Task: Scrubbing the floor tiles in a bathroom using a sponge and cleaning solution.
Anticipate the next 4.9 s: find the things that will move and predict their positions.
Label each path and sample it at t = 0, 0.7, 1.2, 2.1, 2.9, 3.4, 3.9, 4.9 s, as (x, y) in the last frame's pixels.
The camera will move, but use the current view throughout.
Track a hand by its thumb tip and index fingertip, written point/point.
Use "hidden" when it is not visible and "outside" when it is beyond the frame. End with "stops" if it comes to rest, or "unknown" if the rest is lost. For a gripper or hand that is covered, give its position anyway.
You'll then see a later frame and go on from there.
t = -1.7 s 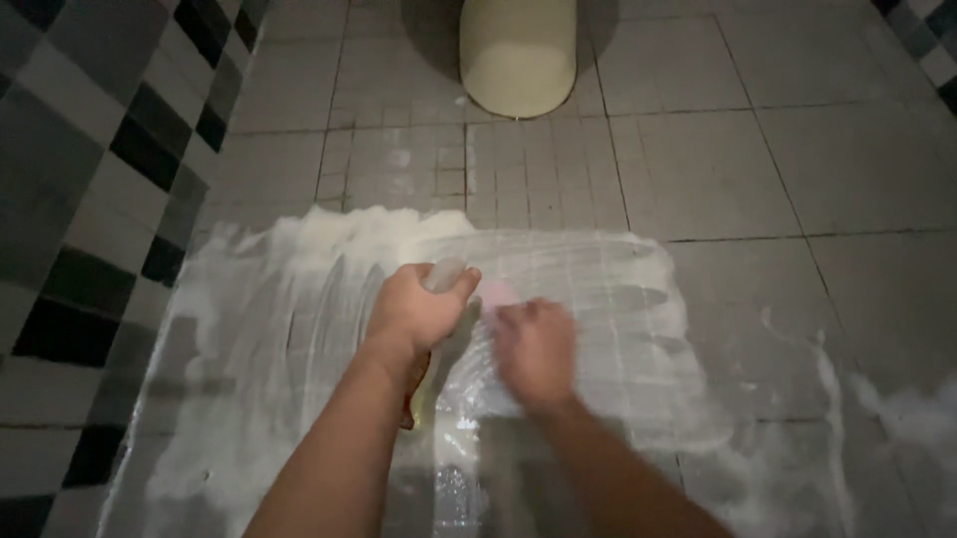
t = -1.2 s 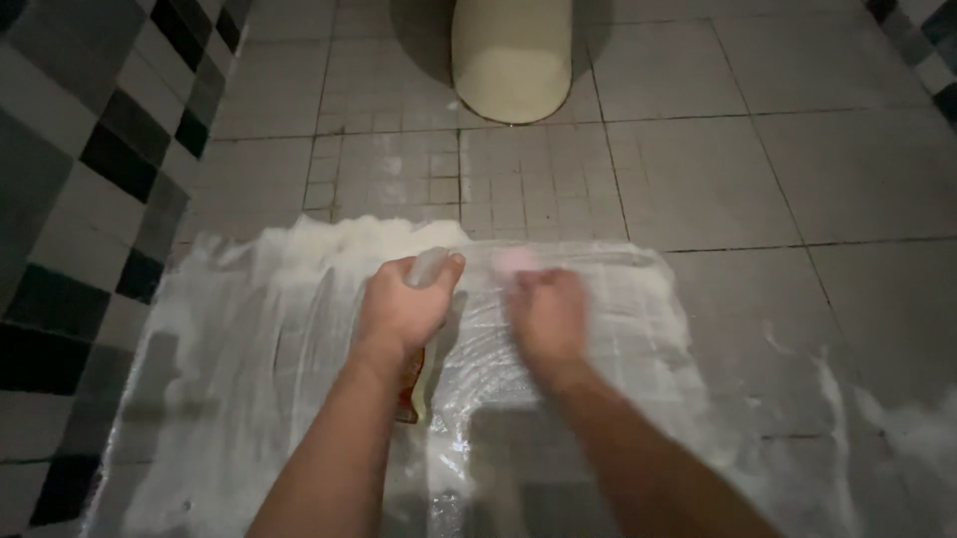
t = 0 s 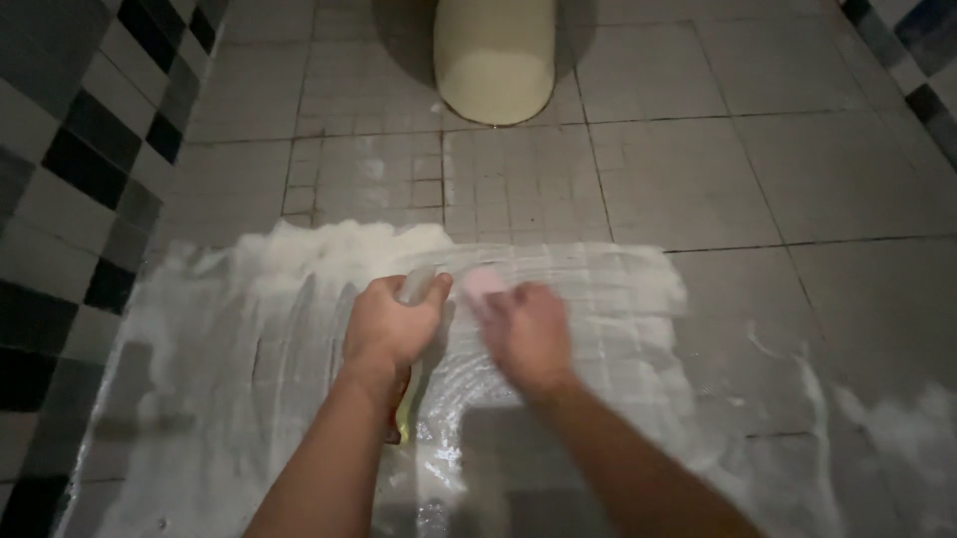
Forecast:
yellow spray bottle: (407, 371) (415, 397) (368, 425) (384, 466) (387, 470) (383, 462) (393, 431) (406, 388)
pink scrub brush: (487, 291) (470, 354) (627, 400) (604, 386) (658, 420) (477, 411) (520, 370) (460, 277)
left hand: (446, 280)/(413, 289) (464, 305)/(406, 297) (444, 337)/(411, 340) (468, 399)/(424, 381) (470, 395)/(415, 373) (464, 384)/(415, 368) (463, 349)/(419, 344) (443, 293)/(424, 295)
right hand: (488, 314)/(491, 305) (450, 401)/(453, 387) (618, 437)/(626, 407) (609, 420)/(608, 390) (661, 453)/(667, 428) (474, 434)/(473, 418) (515, 391)/(528, 386) (462, 306)/(463, 291)

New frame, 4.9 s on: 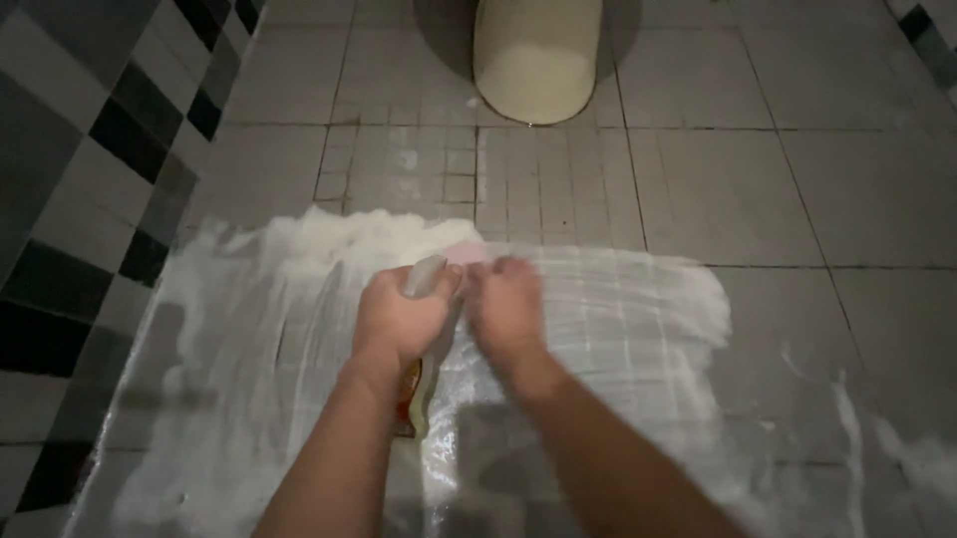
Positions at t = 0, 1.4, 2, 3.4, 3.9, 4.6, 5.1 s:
yellow spray bottle: (416, 365) (425, 373) (431, 373) (421, 416) (414, 404) (394, 379) (401, 364)
pink scrub brush: (473, 260) (674, 310) (586, 318) (491, 408) (661, 420) (632, 313) (669, 284)
left hand: (456, 273)/(438, 275) (494, 301)/(450, 292) (507, 314)/(459, 302) (487, 384)/(472, 388) (480, 372)/(472, 372) (432, 305)/(399, 290) (437, 278)/(419, 277)
right hand: (473, 289)/(476, 274) (661, 342)/(674, 323) (581, 349)/(587, 337) (472, 439)/(479, 411) (644, 455)/(657, 430) (627, 343)/(637, 330) (430, 320)/(435, 312)

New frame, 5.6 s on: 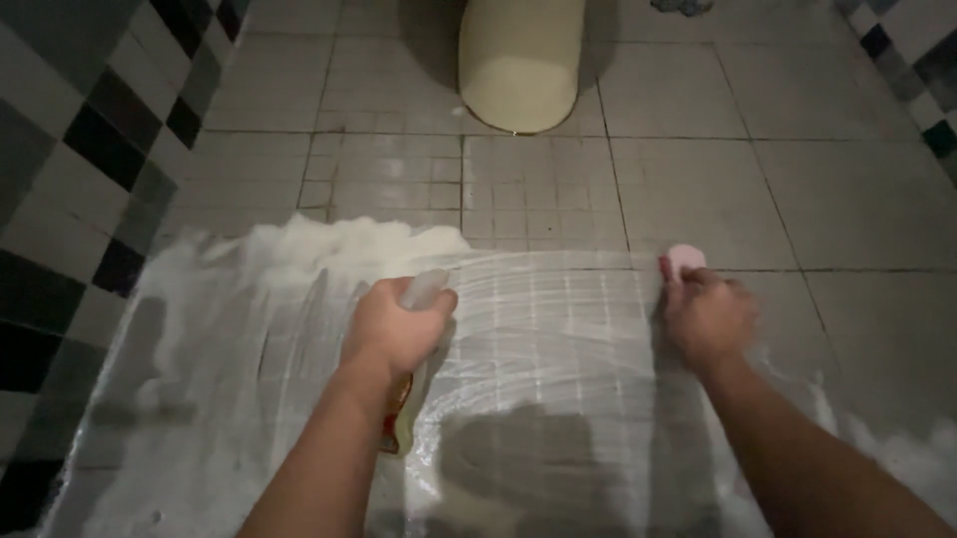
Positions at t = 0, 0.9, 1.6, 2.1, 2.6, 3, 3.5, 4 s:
yellow spray bottle: (407, 378) (458, 369) (369, 404) (356, 444) (435, 419) (586, 394) (678, 396) (720, 407)
pink scrub brush: (685, 267) (689, 279) (626, 319) (410, 416) (710, 377) (633, 378) (826, 412) (769, 370)
left hand: (446, 294)/(424, 286) (516, 282)/(465, 281) (437, 317)/(396, 311) (460, 389)/(436, 408) (537, 380)/(494, 368) (681, 323)/(618, 316) (781, 330)/(708, 324) (810, 336)/(730, 314)
right hand: (667, 279)/(683, 275) (678, 301)/(692, 286) (624, 341)/(632, 334) (415, 458)/(413, 440) (708, 415)/(715, 392) (621, 407)/(622, 377) (806, 430)/(818, 420) (754, 396)/(760, 380)

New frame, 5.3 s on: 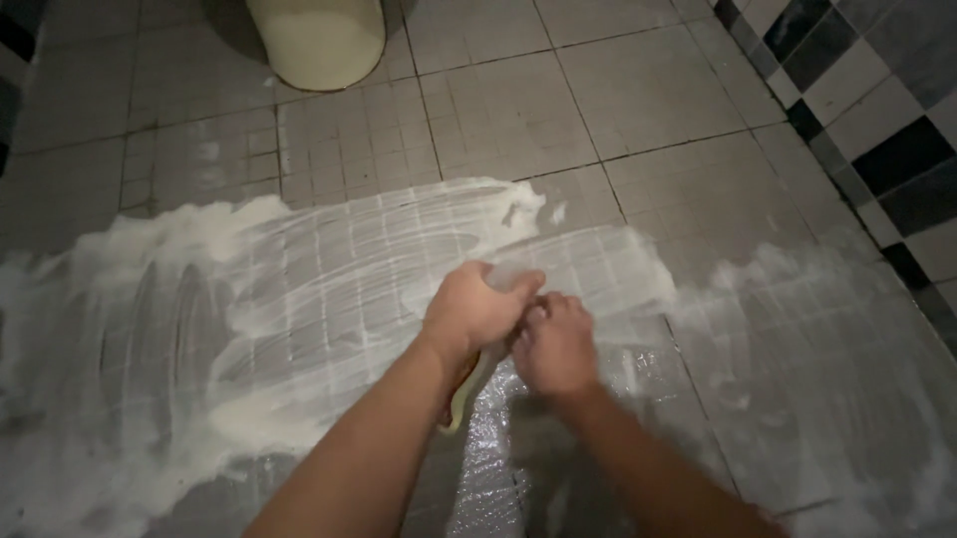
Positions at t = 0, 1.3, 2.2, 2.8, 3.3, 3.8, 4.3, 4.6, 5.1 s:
yellow spray bottle: (477, 362) (429, 334) (415, 242) (438, 223) (430, 231) (421, 231) (427, 233) (426, 230) (427, 291)
pink scrub brush: (535, 306) (470, 318) (477, 216) (466, 200) (581, 159) (489, 178) (477, 207) (527, 198) (560, 221)
left hand: (538, 278)/(491, 274) (457, 262)/(431, 266) (442, 218)/(413, 197) (455, 197)/(436, 181) (452, 203)/(431, 192) (436, 208)/(413, 188) (441, 214)/(424, 194) (441, 204)/(425, 190) (454, 229)/(435, 211)
right hand: (519, 334)/(524, 312) (459, 351)/(461, 324) (474, 237)/(480, 229) (461, 224)/(463, 218) (576, 180)/(586, 168) (486, 196)/(491, 186) (478, 235)/(481, 218) (523, 219)/(529, 204) (570, 213)/(565, 203)

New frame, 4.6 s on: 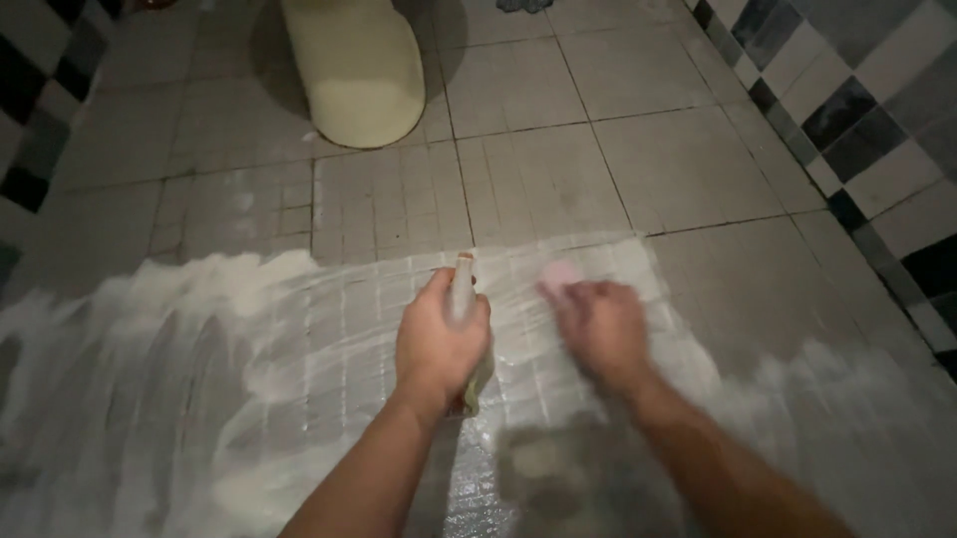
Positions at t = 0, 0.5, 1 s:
yellow spray bottle: (464, 326) (460, 390) (454, 455)
pink scrub brush: (564, 284) (595, 306) (504, 346)
left hand: (482, 301)/(464, 282) (494, 329)/(473, 302) (519, 366)/(461, 345)
right hand: (560, 306)/(566, 290) (607, 300)/(602, 287) (497, 369)/(499, 353)

